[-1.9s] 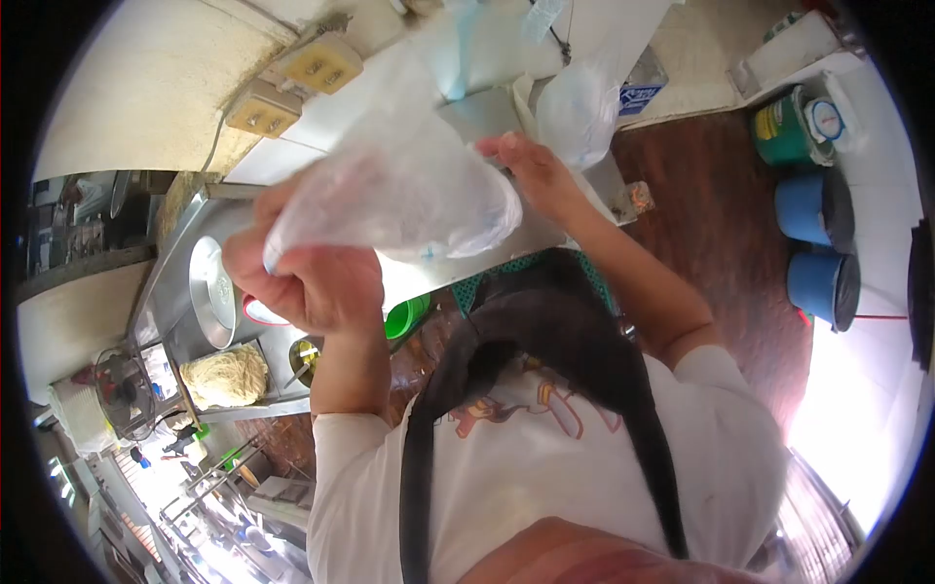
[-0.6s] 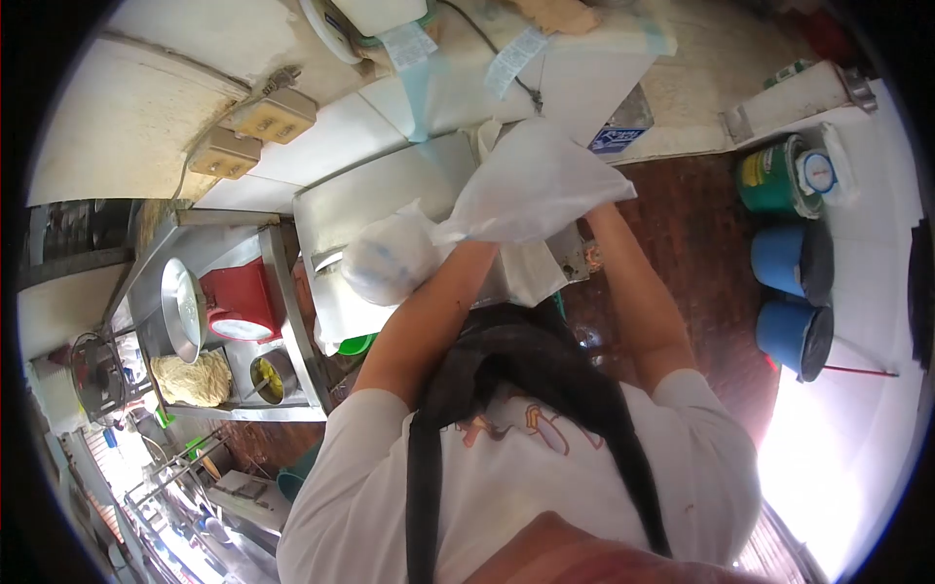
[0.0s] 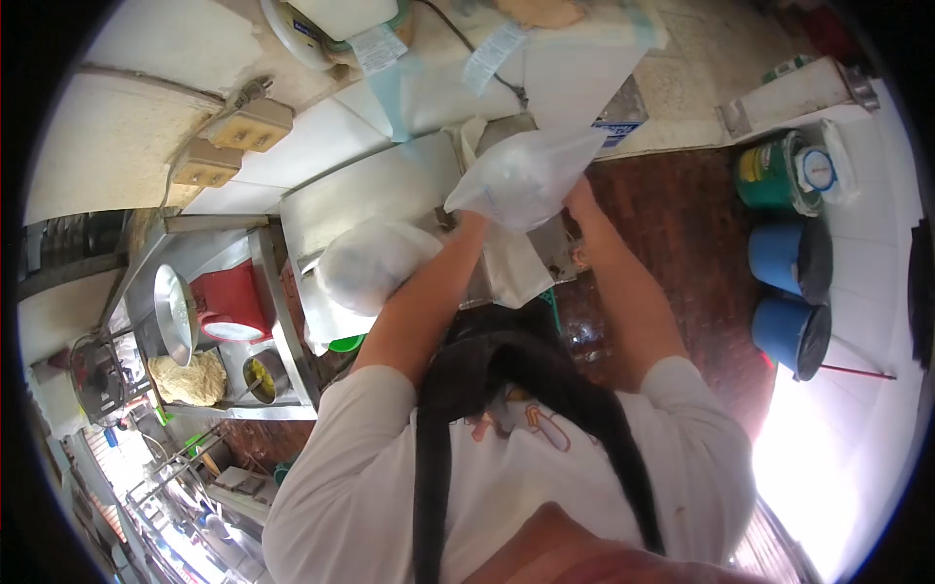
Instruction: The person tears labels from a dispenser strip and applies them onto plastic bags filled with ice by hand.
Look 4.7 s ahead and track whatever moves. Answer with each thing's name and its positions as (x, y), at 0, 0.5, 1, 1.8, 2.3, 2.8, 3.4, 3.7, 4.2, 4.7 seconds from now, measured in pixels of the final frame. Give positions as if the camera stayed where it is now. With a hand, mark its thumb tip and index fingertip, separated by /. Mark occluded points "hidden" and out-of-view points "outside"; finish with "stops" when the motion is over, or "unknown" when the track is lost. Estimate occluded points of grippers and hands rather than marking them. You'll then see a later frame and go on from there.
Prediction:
translucent plastic bag: (526, 178) (518, 174) (494, 201) stops
translucent plastic bag: (374, 264) (374, 264) (374, 264) (374, 264) (374, 264) (374, 264) (375, 272) (370, 270) (367, 274) (330, 275)
small white printed label: hidden hidden hidden (357, 64) (376, 53) (402, 37) (380, 264) (352, 280) hidden hidden
light blue label backing strip: (387, 80) (387, 80) (387, 80) (373, 112) stops
left hand: (502, 175)/(485, 160) (518, 207)/(508, 187) (426, 349)/(455, 316) (364, 79)/(366, 64) (358, 84)/(359, 68) (325, 151)/(325, 125) (326, 270)/(313, 251) (322, 268)/(312, 251) (332, 270)/(321, 254) (226, 281)/(228, 277)
right hand: (554, 174)/(554, 158) (531, 207)/(528, 181) (476, 277)/(481, 270) (353, 75)/(360, 60) (378, 54)/(384, 48) (419, 32)/(422, 36) (394, 266)/(400, 256) (389, 324)/(383, 294) (355, 245)/(365, 215) (421, 235)/(429, 216)

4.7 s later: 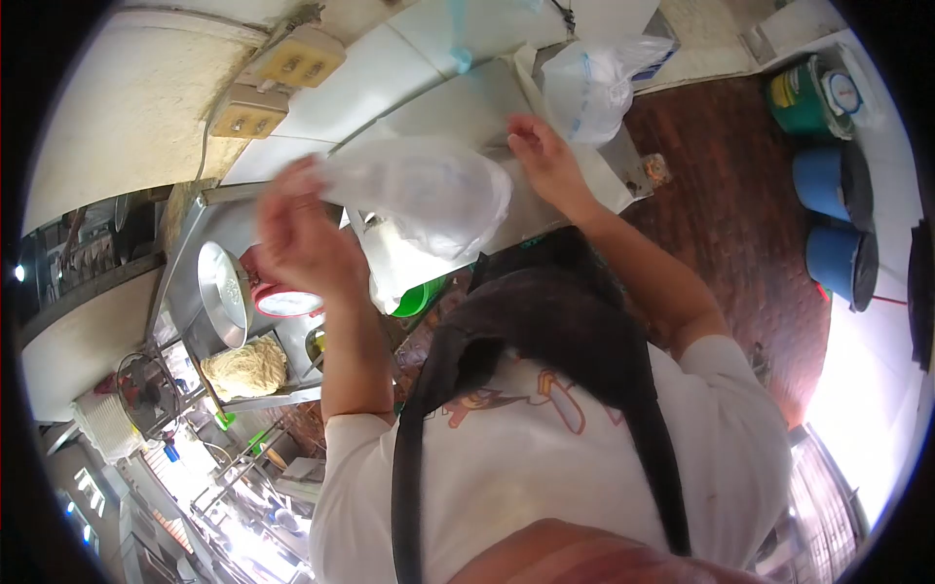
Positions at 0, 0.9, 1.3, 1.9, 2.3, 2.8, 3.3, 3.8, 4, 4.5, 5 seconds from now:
translucent plastic bag: (416, 187) (629, 109) (568, 91) (609, 89) (599, 115) (562, 100) (572, 108) (584, 71) (575, 97) (584, 89) (577, 89)
left hand: (300, 181)/(302, 176) (629, 103)/(623, 36) (610, 98)/(625, 101) (597, 60)/(611, 62) (541, 70)/(541, 66) (541, 54)/(561, 51) (543, 72)/(535, 77) (599, 102)/(569, 72) (576, 141)/(567, 113) (587, 128)/(558, 101) (511, 114)/(516, 81)
right hand: (511, 137)/(513, 121) (688, 60)/(623, 47) (678, 53)/(611, 74) (700, 83)/(638, 60) (640, 50)/(631, 55) (600, 45)/(604, 51) (601, 89)/(603, 91) (607, 106)/(603, 47) (590, 125)/(598, 69) (601, 128)/(618, 88) (539, 40)/(539, 24)

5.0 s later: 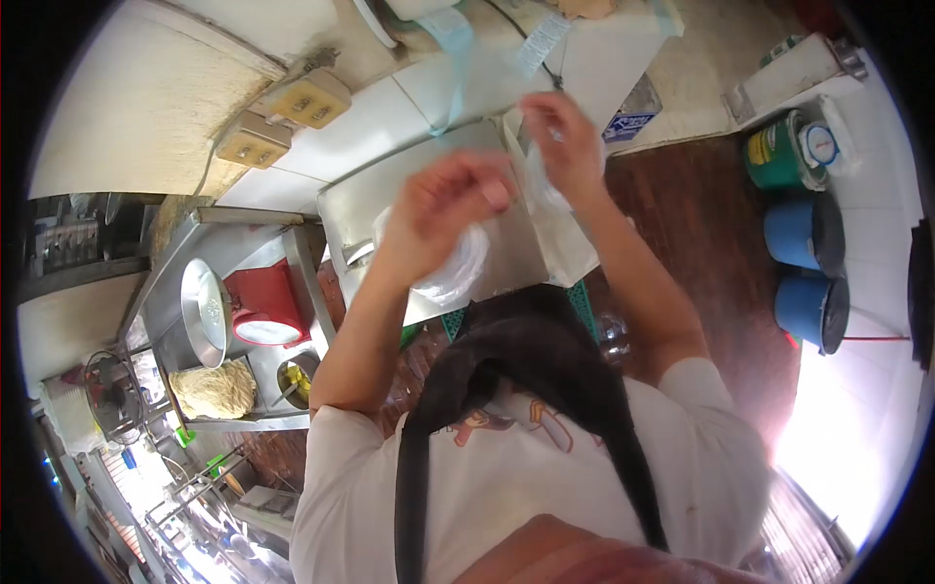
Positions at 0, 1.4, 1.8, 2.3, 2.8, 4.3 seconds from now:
translucent plastic bag: (443, 263) (443, 263) (443, 263) (443, 263) (428, 255) (403, 245)
small white printed label: hidden (441, 19) (436, 19) (529, 90) (494, 219) (408, 242)
light blue label backing strip: (456, 66) (449, 79) (444, 70) (458, 100) stops
left hand: (497, 191)/(504, 159) (437, 30)/(433, 24) (431, 31)/(427, 22) (427, 114)/(421, 88) (406, 253)/(394, 234) (373, 216)/(372, 214)
right hand: (529, 117)/(530, 101) (441, 27)/(442, 10) (439, 13)/(444, 14) (540, 90)/(538, 94) (515, 211)/(507, 215) (423, 278)/(437, 211)

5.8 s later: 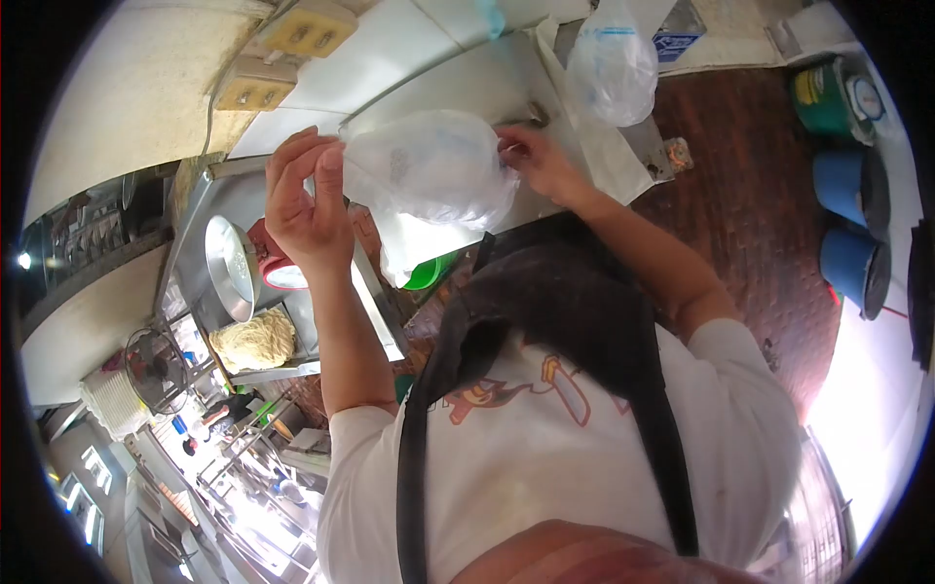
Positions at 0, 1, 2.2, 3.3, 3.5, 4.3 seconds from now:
translucent plastic bag: (427, 168) (412, 176) (317, 190) (672, 164) (621, 27) (586, 72)
small white printed label: (402, 164) (387, 163) (239, 242) hidden hidden hidden
left hand: (344, 152)/(337, 149) (317, 172)/(323, 159) (162, 301)/(171, 266) (580, 79)/(622, 91) (560, 39)/(572, 22) (571, 78)/(575, 78)
right hand: (500, 152)/(495, 142) (491, 135)/(479, 132) (507, 137)/(513, 133) (659, 41)/(631, 23) (657, 24)/(639, 2) (627, 66)/(625, 70)

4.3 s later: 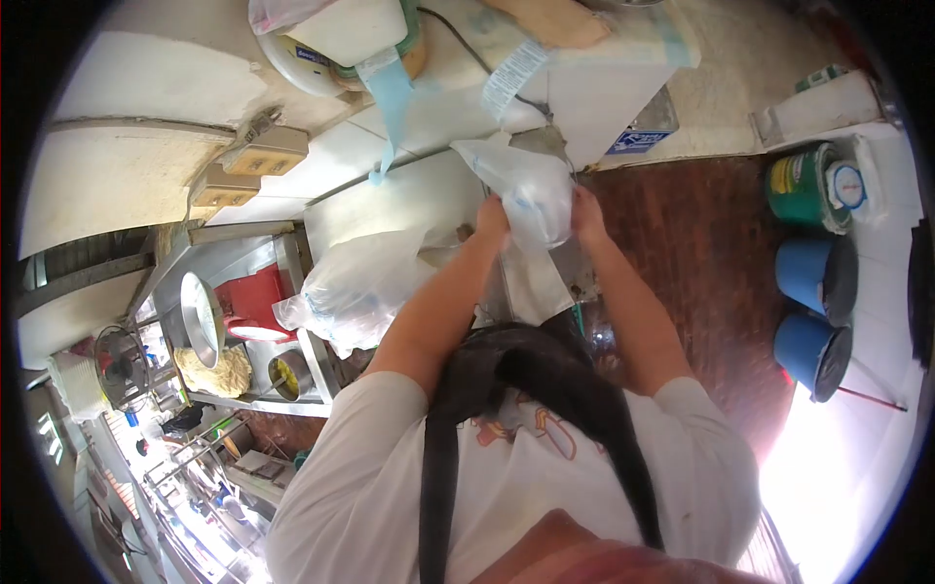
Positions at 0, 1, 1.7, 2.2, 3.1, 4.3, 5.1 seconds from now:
translucent plastic bag: (529, 190) (529, 214) (534, 221) (467, 299) (407, 278) (399, 280) (399, 296)
stack of nested plastic bags: (355, 289) (355, 289) (355, 289) (301, 284) (322, 247) stops
stack of nested plastic bags with labels: (535, 201) (540, 223) (523, 242) (419, 360) (398, 301) (401, 298) (403, 305)
left hand: (511, 198)/(516, 196) (523, 183)/(531, 179) (343, 321)/(327, 285) (256, 303)/(241, 297) (414, 349)/(391, 294) (331, 328)/(321, 306) (347, 285)/(359, 282)
right hand: (567, 189)/(567, 190) (579, 225)/(588, 204) (533, 245)/(540, 220) (432, 333)/(455, 314) (424, 332)/(438, 281) (441, 314)/(439, 286) (389, 339)/(409, 282)

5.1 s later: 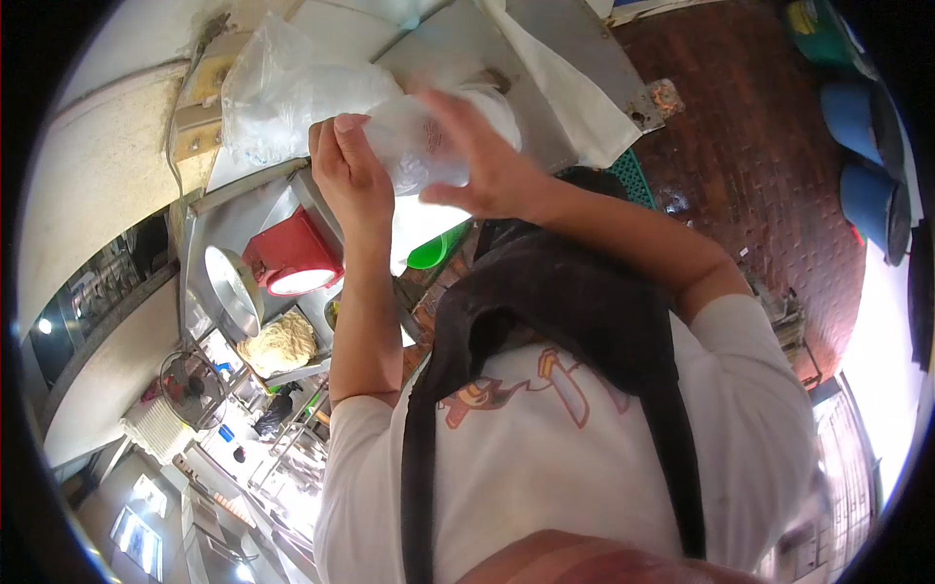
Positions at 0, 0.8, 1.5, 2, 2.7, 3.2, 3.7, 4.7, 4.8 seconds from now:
small white printed label: hidden hidden hidden hidden hidden outside (399, 98) (395, 145) (393, 145)
left hand: (343, 119)/(363, 123) outside outside outside outside outside (387, 171)/(359, 132) (343, 162)/(343, 133) (343, 162)/(343, 133)
right hand: (422, 182)/(425, 93) outside outside outside outside outside (422, 85)/(425, 78) (396, 129)/(399, 125) (392, 130)/(397, 125)

